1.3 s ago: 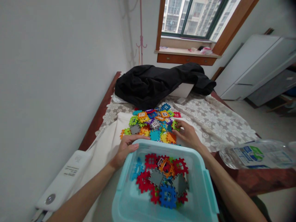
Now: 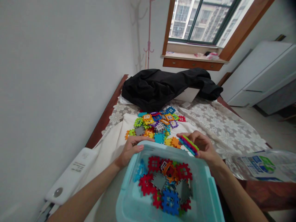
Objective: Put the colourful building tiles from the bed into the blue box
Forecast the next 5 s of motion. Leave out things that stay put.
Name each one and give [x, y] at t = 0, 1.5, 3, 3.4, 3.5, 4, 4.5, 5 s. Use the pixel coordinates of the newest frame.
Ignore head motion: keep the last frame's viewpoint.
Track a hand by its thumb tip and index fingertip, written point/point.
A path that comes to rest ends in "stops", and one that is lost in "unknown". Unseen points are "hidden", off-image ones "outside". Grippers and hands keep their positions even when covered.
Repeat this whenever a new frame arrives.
light blue plastic box: [167, 186] [159, 193] [159, 191] [159, 192] stops
stack of tiles with orange top: hidden [173, 142] [185, 141] [177, 144] [177, 144] [164, 151] [176, 153] [186, 150]
left hand: [144, 148]/[152, 142] [145, 154]/[155, 150] [145, 154]/[155, 149] [143, 155]/[153, 150] [143, 155]/[153, 150] [144, 157]/[153, 152] stops
right hand: [196, 155]/[192, 143] [175, 148]/[172, 144] [186, 148]/[187, 144] [180, 151]/[179, 146] [180, 151]/[179, 146] [163, 161]/[165, 152] [178, 161]/[174, 151] [188, 156]/[186, 146]

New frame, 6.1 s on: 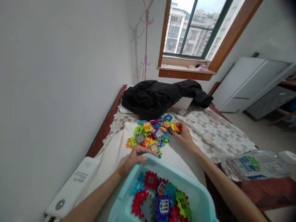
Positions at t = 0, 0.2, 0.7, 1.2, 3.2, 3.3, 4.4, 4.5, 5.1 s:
light blue plastic box: [162, 196] [163, 189] [162, 173] [159, 166] [161, 169] [162, 169] [162, 171] [162, 170] [164, 173]
bunch of grey, purple and yellow tiles: hidden hidden hidden hidden hidden hidden [175, 120] [175, 119] [151, 174]
left hand: [147, 160]/[155, 157] [145, 158]/[152, 152] [143, 155]/[149, 150] stops
right hand: [172, 131]/[176, 128] [170, 132]/[172, 126] [177, 127]/[179, 123] [177, 127]/[176, 122] [177, 201]/[157, 187] [169, 163]/[156, 155] [174, 121]/[172, 123] [175, 119]/[173, 122] [161, 192]/[157, 173]

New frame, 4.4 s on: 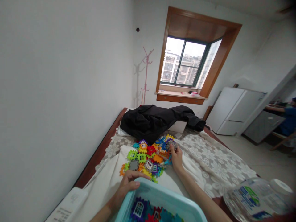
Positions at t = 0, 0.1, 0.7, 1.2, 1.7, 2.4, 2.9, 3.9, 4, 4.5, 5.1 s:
bunch of grey, purple and yellow tiles: [172, 144] [172, 143] [145, 208] hidden hidden hidden hidden hidden hidden hidden hidden
bunch of yellow and orange tiles: hidden hidden hidden [144, 150] [142, 154] [149, 156] [157, 148] hidden hidden hidden hidden
bunch of red, grey and green tiles: hidden hidden hidden hidden hidden hidden [157, 167] [157, 167] [157, 167] [156, 160] [167, 142]
right hand: [171, 145]/[169, 147] [172, 144]/[171, 147] outside/[152, 207] [150, 154]/[148, 148] [139, 162]/[139, 149] [148, 162]/[146, 152] [155, 147]/[156, 147] [158, 181]/[150, 159] [158, 183]/[152, 160] [161, 164]/[154, 160] [168, 145]/[166, 141]

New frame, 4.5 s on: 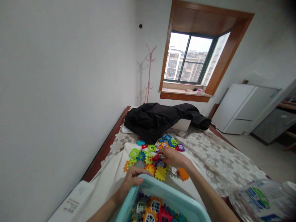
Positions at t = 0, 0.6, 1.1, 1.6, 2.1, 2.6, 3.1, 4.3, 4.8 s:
light blue plastic box: [160, 204] [160, 203] [160, 203] [161, 204] [160, 204] [161, 205] [160, 208] [162, 210] outside
bunch of red, grey and green tiles: [159, 157] [171, 140] [169, 138] [165, 140] [165, 141] [166, 140] [160, 215] hidden hidden
left hand: [142, 181]/[148, 177] [141, 180]/[148, 175] [142, 180]/[149, 175] [141, 179]/[148, 175] [142, 180]/[148, 175] [142, 180]/[149, 177] [142, 180]/[147, 175] [142, 192]/[152, 184] [147, 205]/[160, 203]
right hand: [164, 162]/[157, 158] [171, 143]/[169, 139] [173, 135]/[167, 134] [171, 138]/[166, 135] [168, 145]/[164, 135] [167, 143]/[165, 137] outside [151, 182]/[142, 160] [144, 186]/[135, 169]

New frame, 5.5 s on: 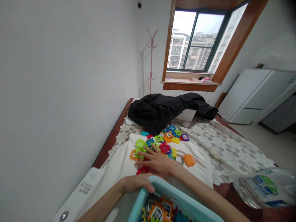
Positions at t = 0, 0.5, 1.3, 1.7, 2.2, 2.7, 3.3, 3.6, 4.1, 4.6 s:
light blue plastic box: [170, 206] [169, 206] [178, 200] [179, 201] [181, 206] stops
orange frame tile: hidden [141, 154] [141, 154] [164, 140] [153, 156] [145, 148] [148, 150] stops
white window insert: hidden hidden hidden hidden hidden [180, 158] [163, 146] [155, 147] [156, 148] [155, 149]
left hand: [152, 194]/[165, 190] [151, 197]/[164, 192] [152, 178]/[158, 172] [151, 163]/[158, 167] [156, 160]/[151, 169] [148, 147]/[147, 146] [153, 153]/[148, 143] [154, 155]/[147, 143] [155, 154]/[149, 145] [150, 151]/[150, 147]
right hand: [147, 176]/[136, 166] [150, 169]/[146, 155] [147, 160]/[144, 159] [163, 143]/[163, 144] [161, 161]/[156, 145] [204, 143]/[203, 143] [164, 147]/[163, 144] [155, 146]/[156, 145] [154, 148]/[152, 146] [154, 148]/[155, 148]

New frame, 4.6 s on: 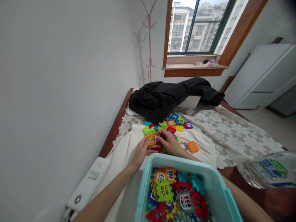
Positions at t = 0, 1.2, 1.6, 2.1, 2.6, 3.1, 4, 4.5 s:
left hand: [153, 140]/[152, 136] [152, 141]/[150, 132] [154, 142]/[151, 133] [156, 144]/[153, 134] [156, 144]/[153, 134] [157, 145]/[154, 135] [158, 147]/[154, 135] [156, 145]/[152, 135]

